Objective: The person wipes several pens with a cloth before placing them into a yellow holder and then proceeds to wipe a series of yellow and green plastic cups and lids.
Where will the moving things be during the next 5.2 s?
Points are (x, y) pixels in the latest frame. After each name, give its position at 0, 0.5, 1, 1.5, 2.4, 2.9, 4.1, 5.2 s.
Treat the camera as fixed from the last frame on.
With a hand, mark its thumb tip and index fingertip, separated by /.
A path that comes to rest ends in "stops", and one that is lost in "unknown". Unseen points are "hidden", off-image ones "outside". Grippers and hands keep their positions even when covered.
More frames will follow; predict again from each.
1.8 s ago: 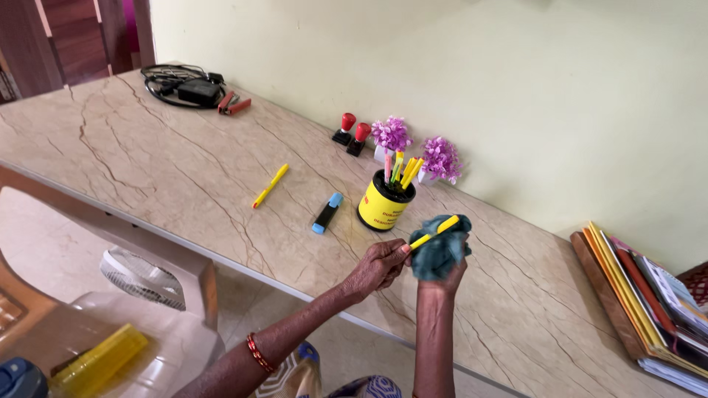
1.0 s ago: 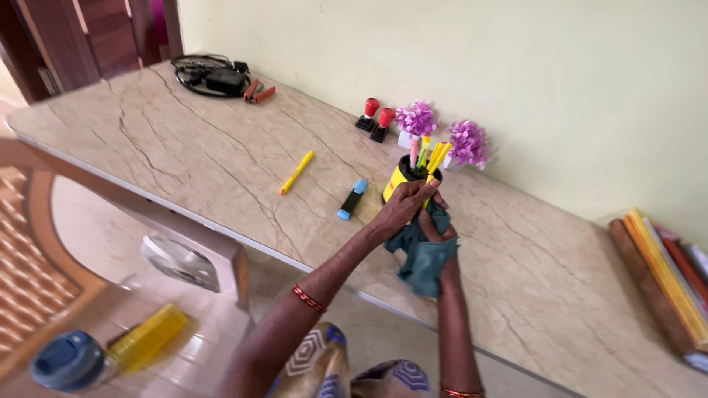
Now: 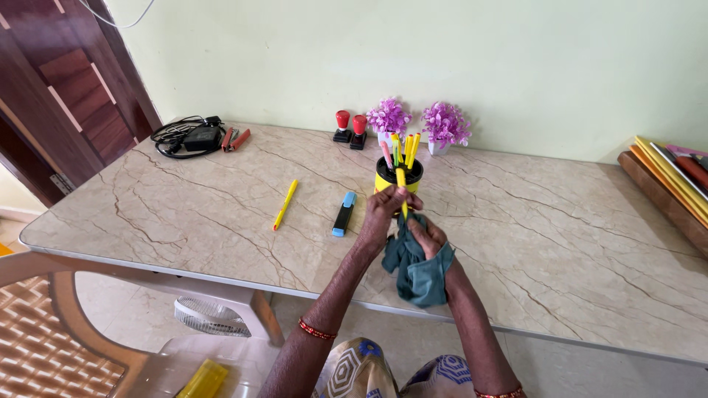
yellow pen: (403, 195) (402, 195) (408, 192) (413, 179) (398, 200) (405, 188) (413, 180) (436, 191)
teal cloth: (418, 268) (410, 262) (411, 274) (395, 250) (419, 263) (408, 224) (407, 243) (448, 176)
left hand: (402, 189)/(410, 202) (404, 191)/(410, 204) (408, 182)/(412, 198) (417, 179)/(425, 191) (397, 167)/(408, 181) (406, 175)/(422, 184) (416, 182)/(418, 197) (428, 198)/(427, 212)
right hand: (411, 221)/(404, 224) (405, 219)/(405, 217) (417, 227)/(407, 227) (414, 196)/(416, 182) (419, 234)/(426, 221) (407, 207)/(407, 201) (409, 220)/(406, 212) (453, 151)/(452, 151)

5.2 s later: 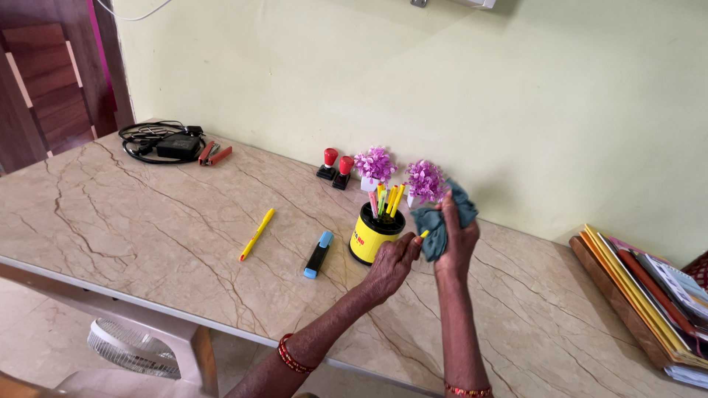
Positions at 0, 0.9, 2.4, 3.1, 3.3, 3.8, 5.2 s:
yellow pen: (426, 233) (406, 241) (399, 228) (407, 222) (394, 231) (412, 224) (380, 265)
teal cloth: (440, 221) (409, 259) (385, 298) (386, 296) (387, 307) (420, 233) (386, 273)
left hand: (418, 239)/(414, 252) (387, 213)/(383, 213) (398, 212)/(406, 232) (410, 221)/(416, 235) (398, 210)/(408, 226) (408, 230)/(405, 229) (381, 199)/(394, 216)
right hand: (449, 199)/(446, 198) (407, 231)/(400, 229) (389, 268)/(389, 278) (392, 268)/(395, 270) (392, 273)/(396, 282) (422, 200)/(417, 209) (381, 244)/(378, 251)

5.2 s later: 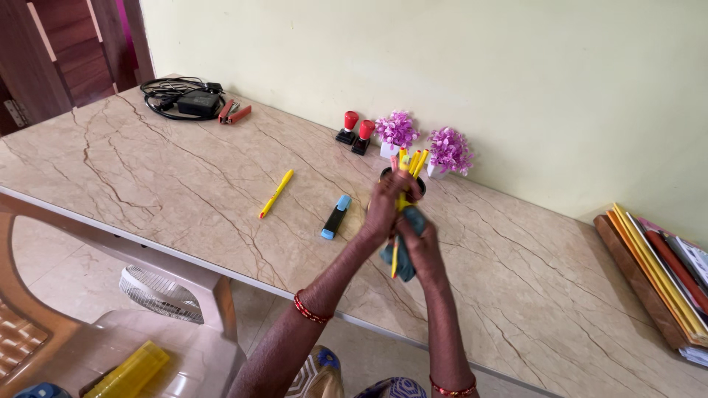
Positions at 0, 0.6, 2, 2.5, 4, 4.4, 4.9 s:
yellow pen: (397, 237) (410, 215) (426, 210) (409, 205) (428, 176) stops
teal cloth: (403, 245) (408, 248) (412, 257) (402, 259) (400, 264) (400, 264) (392, 256)
blue and black highlighter: (335, 217) (335, 217) (335, 217) (335, 217) (335, 217) (335, 217) (350, 212)
left hand: (403, 170)/(414, 189) (412, 183)/(425, 196) (424, 179)/(432, 201) (416, 182)/(401, 188) (380, 168)/(375, 161) (385, 185)/(378, 179) (366, 225)/(347, 215)
right hand: (399, 216)/(395, 223) (403, 222)/(403, 224) (413, 229)/(409, 229) (392, 232)/(397, 228) (429, 187)/(433, 180) (422, 195)/(420, 192) (391, 261)/(397, 245)

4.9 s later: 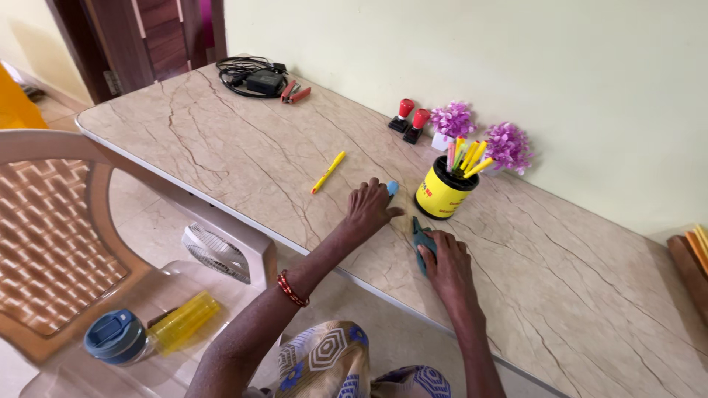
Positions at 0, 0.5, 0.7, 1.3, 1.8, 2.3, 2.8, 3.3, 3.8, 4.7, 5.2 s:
teal cloth: (423, 244) (420, 222) (450, 193) (451, 211) (464, 240) (452, 189) (445, 198) (443, 206) (453, 239) (437, 221) (448, 239)
blue and black highlighter: (386, 196) (425, 206) (431, 215) (424, 224) (432, 203) (438, 213) (440, 203) (443, 200) (458, 212) (448, 201) (448, 209)
left hand: (400, 212)/(383, 200) (412, 190)/(429, 198) (424, 199)/(439, 212) (433, 195)/(438, 210) (436, 188)/(445, 204) (432, 181)/(451, 206) (429, 183)/(444, 210) (430, 185)/(445, 208) (456, 199)/(466, 205) (446, 179)/(475, 185) (453, 180)/(470, 186)
right hand: (421, 248)/(428, 233) (417, 219)/(427, 201) (455, 182)/(466, 171) (476, 198)/(456, 188) (462, 229)/(477, 219) (452, 189)/(463, 173) (445, 202)/(455, 181) (438, 210)/(446, 190) (444, 229)/(457, 220) (429, 223)/(447, 199) (445, 225)/(449, 219)

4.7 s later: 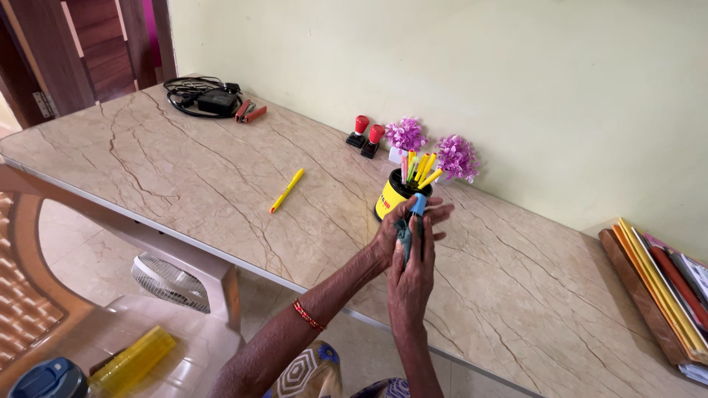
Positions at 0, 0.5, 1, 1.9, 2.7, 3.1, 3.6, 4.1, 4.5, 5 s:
teal cloth: (406, 239) (419, 255) (430, 240) (411, 249) (407, 231) (399, 233) (398, 240) (395, 250) (405, 278) (407, 229)
blue and black highlighter: (415, 219) (415, 227) (415, 222) (414, 214) (396, 250) (391, 246) (394, 243) (395, 242) (397, 248) (386, 237)
left hand: (411, 197)/(439, 201) (418, 198)/(434, 203) (419, 199)/(436, 204) (404, 184)/(436, 187) (387, 206)/(414, 218) (374, 208)/(404, 232) (380, 210)/(406, 237) (383, 206)/(410, 231) (410, 228)/(403, 236) (387, 204)/(402, 225)
right hand: (399, 242)/(414, 217) (414, 242)/(418, 236) (452, 233)/(459, 212) (413, 237)/(425, 222) (410, 223)/(422, 217) (401, 238)/(408, 223) (402, 240)/(404, 223) (396, 250)/(398, 233) (408, 274)/(414, 263) (410, 223)/(417, 216)

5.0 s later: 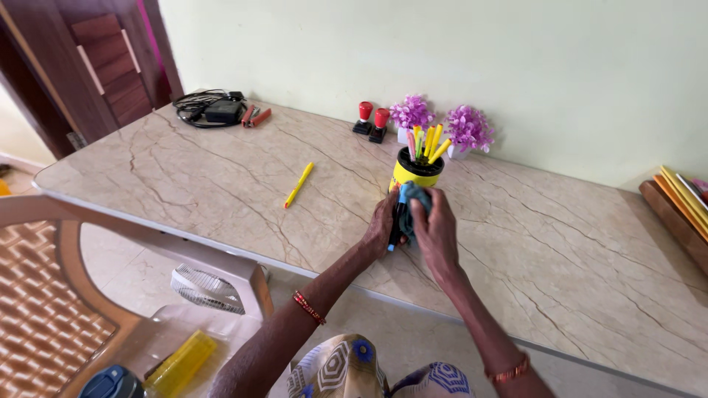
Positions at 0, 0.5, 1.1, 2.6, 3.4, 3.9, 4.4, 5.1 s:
teal cloth: (415, 208) (414, 205) (400, 227) (292, 300) (209, 383) hidden hidden (557, 219)
blue and black highlighter: (397, 219) (389, 217) (388, 233) (158, 357) (112, 381) hidden hidden (534, 154)
clear bottle with blue lid: (113, 385) (113, 385) (113, 385) (159, 367) (153, 376) (204, 331) (290, 256) (543, 179)
left hand: (394, 185)/(413, 205) (390, 182)/(409, 206) (390, 194)/(408, 202) (175, 375)/(154, 343) (128, 367)/(120, 381) unknown
right hand: (417, 201)/(425, 194) (405, 201)/(412, 190) (392, 221)/(401, 208) (279, 288)/(297, 257) (189, 394)/(182, 339) unknown

